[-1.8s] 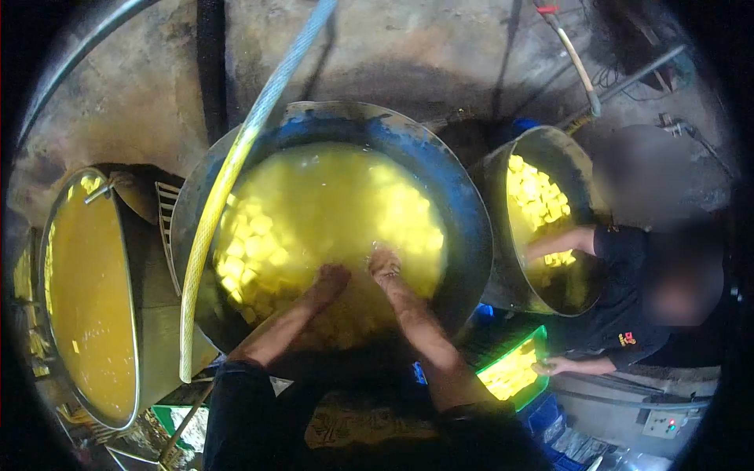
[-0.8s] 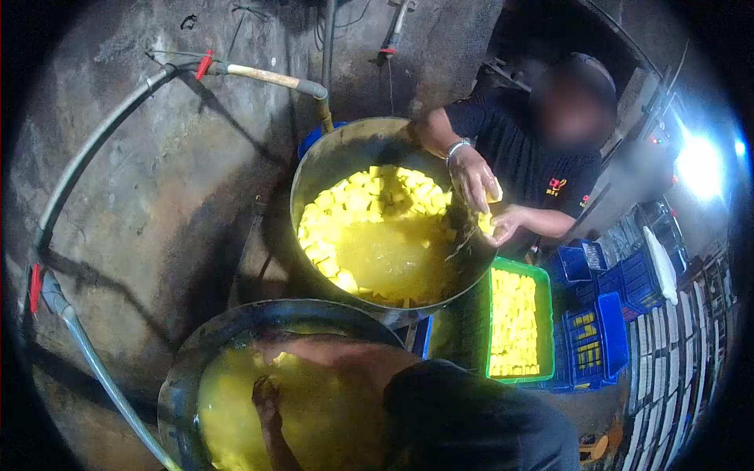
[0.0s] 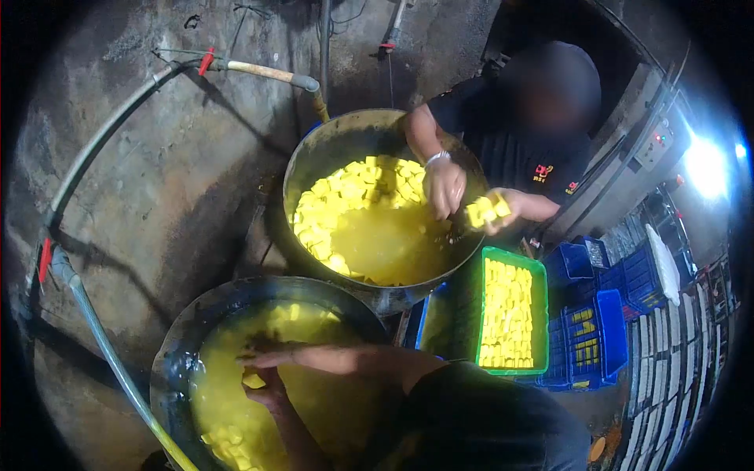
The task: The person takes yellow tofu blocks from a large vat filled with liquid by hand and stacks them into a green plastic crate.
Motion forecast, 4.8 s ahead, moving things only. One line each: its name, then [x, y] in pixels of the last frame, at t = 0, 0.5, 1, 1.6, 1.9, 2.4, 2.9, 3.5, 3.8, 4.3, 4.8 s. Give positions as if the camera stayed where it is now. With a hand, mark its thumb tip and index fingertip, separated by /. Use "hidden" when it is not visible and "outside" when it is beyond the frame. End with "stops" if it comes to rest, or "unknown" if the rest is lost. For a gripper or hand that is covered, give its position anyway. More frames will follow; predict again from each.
handful of yellow tofu blocks: [253, 380] [240, 390] [292, 365] [537, 327] [518, 349] hidden hidden hidden hidden hidden hidden
handful of yellow tofu blocks: hidden hidden hidden hidden hidden hidden hidden [308, 403] [297, 372] [272, 378] [250, 388]
left hand: [240, 372]/[244, 358] [235, 383]/[232, 372] [273, 353]/[282, 340] [493, 293]/[493, 291] [473, 306]/[475, 304] [372, 349]/[360, 339] [337, 427]/[327, 423] [309, 405]/[307, 396] [299, 375]/[296, 365] [281, 382]/[276, 375] [234, 390]/[235, 380]
right hand: [252, 367]/[246, 353] [279, 347]/[275, 341] [302, 385]/[277, 351] [544, 315]/[533, 316] [511, 351]/[519, 346] [503, 354]/[500, 344] [327, 356]/[317, 350] [290, 335]/[290, 331] [235, 355]/[235, 346] [246, 341]/[249, 338] [251, 389]/[246, 381]

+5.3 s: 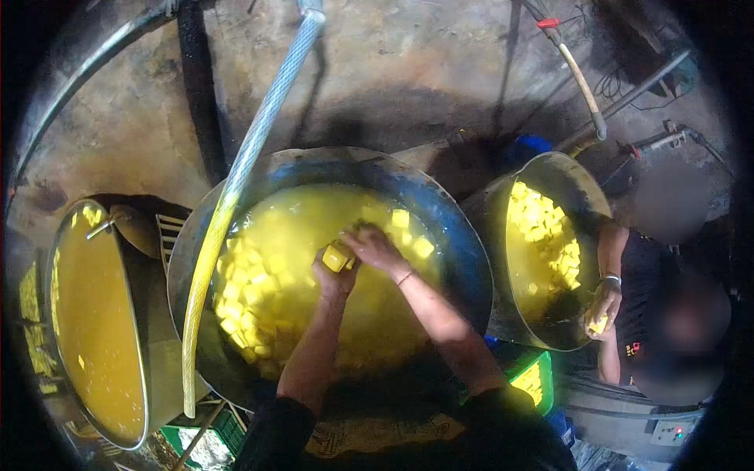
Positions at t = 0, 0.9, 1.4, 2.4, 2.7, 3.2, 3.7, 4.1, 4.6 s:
handful of yellow tofu blocks: [337, 257] [492, 326] [516, 421] hidden hidden hidden hidden hidden hidden
handful of yellow tofu blocks: hidden hidden hidden hidden hidden [332, 297] [318, 263] [329, 252] [327, 266]
left hand: [325, 246]/[340, 238] [474, 292]/[497, 280] [553, 383]/[549, 375] [348, 340]/[346, 330] [341, 345]/[342, 340] [333, 309]/[335, 298] [323, 273]/[326, 255] [309, 241]/[318, 230] [313, 245]/[324, 234]
right hand: [345, 253]/[348, 228] [488, 351]/[513, 309] [527, 418]/[522, 412] [459, 348]/[465, 333] [372, 299]/[366, 291] [355, 255]/[355, 242] [357, 240]/[358, 230] [335, 252]/[336, 242] [311, 252]/[313, 233]

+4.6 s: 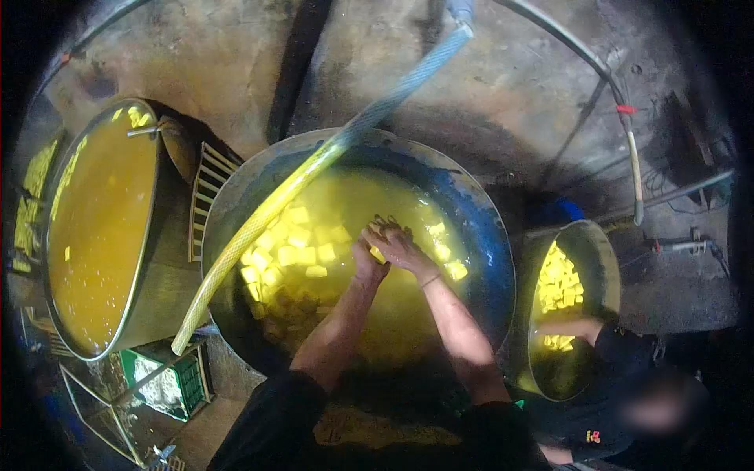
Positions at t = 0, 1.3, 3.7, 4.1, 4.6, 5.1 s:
handful of yellow tofu blocks: [377, 251] [535, 403] hidden hidden hidden hidden
handful of yellow tofu blocks: hidden hidden hidden [362, 259] [352, 234] [376, 237]
left hand: [370, 227]/[384, 221] [539, 359]/[553, 374] [334, 317]/[336, 307] [366, 267]/[367, 254] [349, 237]/[357, 225] [368, 225]/[376, 221]
right hand: [369, 233]/[374, 216] [521, 422]/[547, 389] [415, 289]/[419, 280] [409, 239]/[410, 235] [365, 209]/[363, 201] [378, 240]/[385, 228]

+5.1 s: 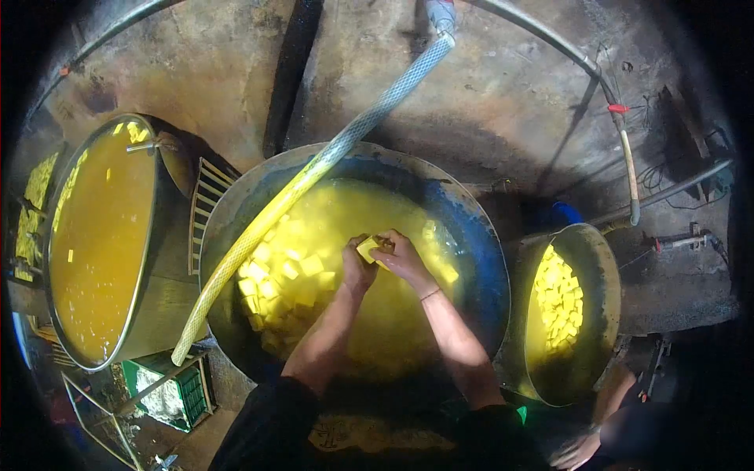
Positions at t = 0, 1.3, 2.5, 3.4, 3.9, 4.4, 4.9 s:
handful of yellow tofu blocks: [369, 248] [424, 290] [489, 461] hidden hidden hidden hidden
left hand: [361, 237]/[369, 233] [414, 266]/[429, 266] [459, 464]/[472, 456] [461, 469]/[471, 461] [328, 318]/[333, 311] [324, 313]/[329, 300] [333, 277]/[338, 262]
right hand: [369, 252]/[377, 239] [422, 310]/[437, 280] [501, 461]/[493, 454] [445, 435]/[452, 431] [427, 353]/[430, 339] [379, 302]/[384, 297] [349, 215]/[353, 214]

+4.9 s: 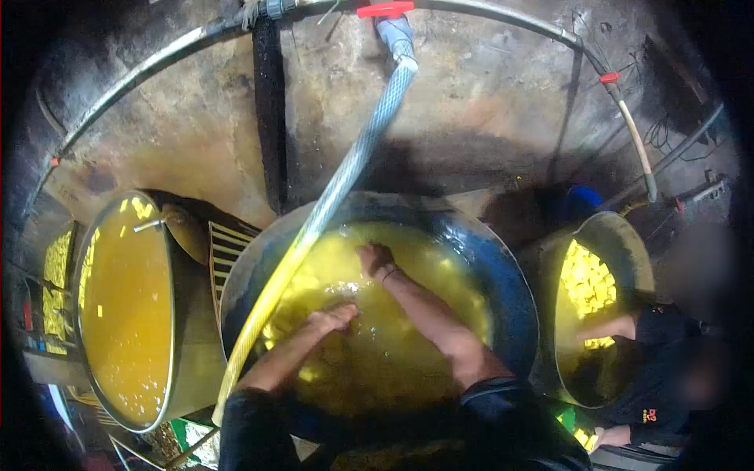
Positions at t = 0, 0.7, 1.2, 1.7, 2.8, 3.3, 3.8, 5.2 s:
handful of yellow tofu blocks: hidden [396, 288] [385, 305] [382, 314] outside [520, 470] hidden hidden
left hand: [355, 325]/[358, 308] [381, 280]/[383, 274] [375, 287]/[393, 278] [366, 301]/[383, 294] outside/[520, 464] [524, 464]/[525, 453] [526, 455]/[525, 429] [389, 375]/[387, 363]
right hand: [361, 259]/[365, 257] [398, 298]/[402, 285] [371, 292]/[379, 272] [355, 283]/[350, 270] outside [516, 468]/[518, 470] [520, 464]/[520, 457] [422, 342]/[419, 334]

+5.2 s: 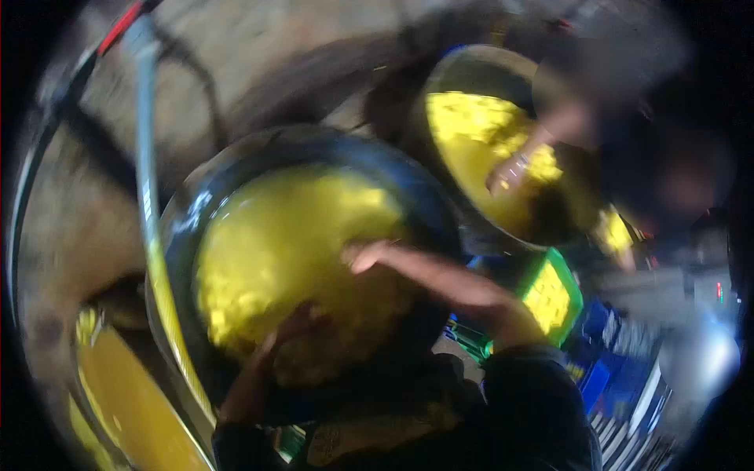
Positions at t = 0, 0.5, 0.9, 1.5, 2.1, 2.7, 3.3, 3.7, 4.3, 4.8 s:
handful of yellow tofu blocks: hidden [281, 283] [259, 263] [283, 232] [274, 249] [476, 272] [553, 343] [529, 312] hidden hidden
left hand: [329, 319]/[326, 307] [277, 276]/[281, 268] [246, 259]/[251, 249] [278, 231]/[285, 221] [257, 240]/[265, 230] [434, 219]/[468, 211] [531, 336]/[535, 324] [525, 341]/[526, 326] [557, 336]/[557, 319] [300, 330]/[299, 316]
right hand: [351, 267]/[345, 261] [290, 247]/[292, 237] [279, 244]/[276, 235] [272, 247]/[269, 217] [305, 210]/[300, 202] [481, 313]/[473, 248] [557, 347]/[553, 340] [524, 305]/[532, 306] [527, 304]/[533, 296] [339, 298]/[339, 285]

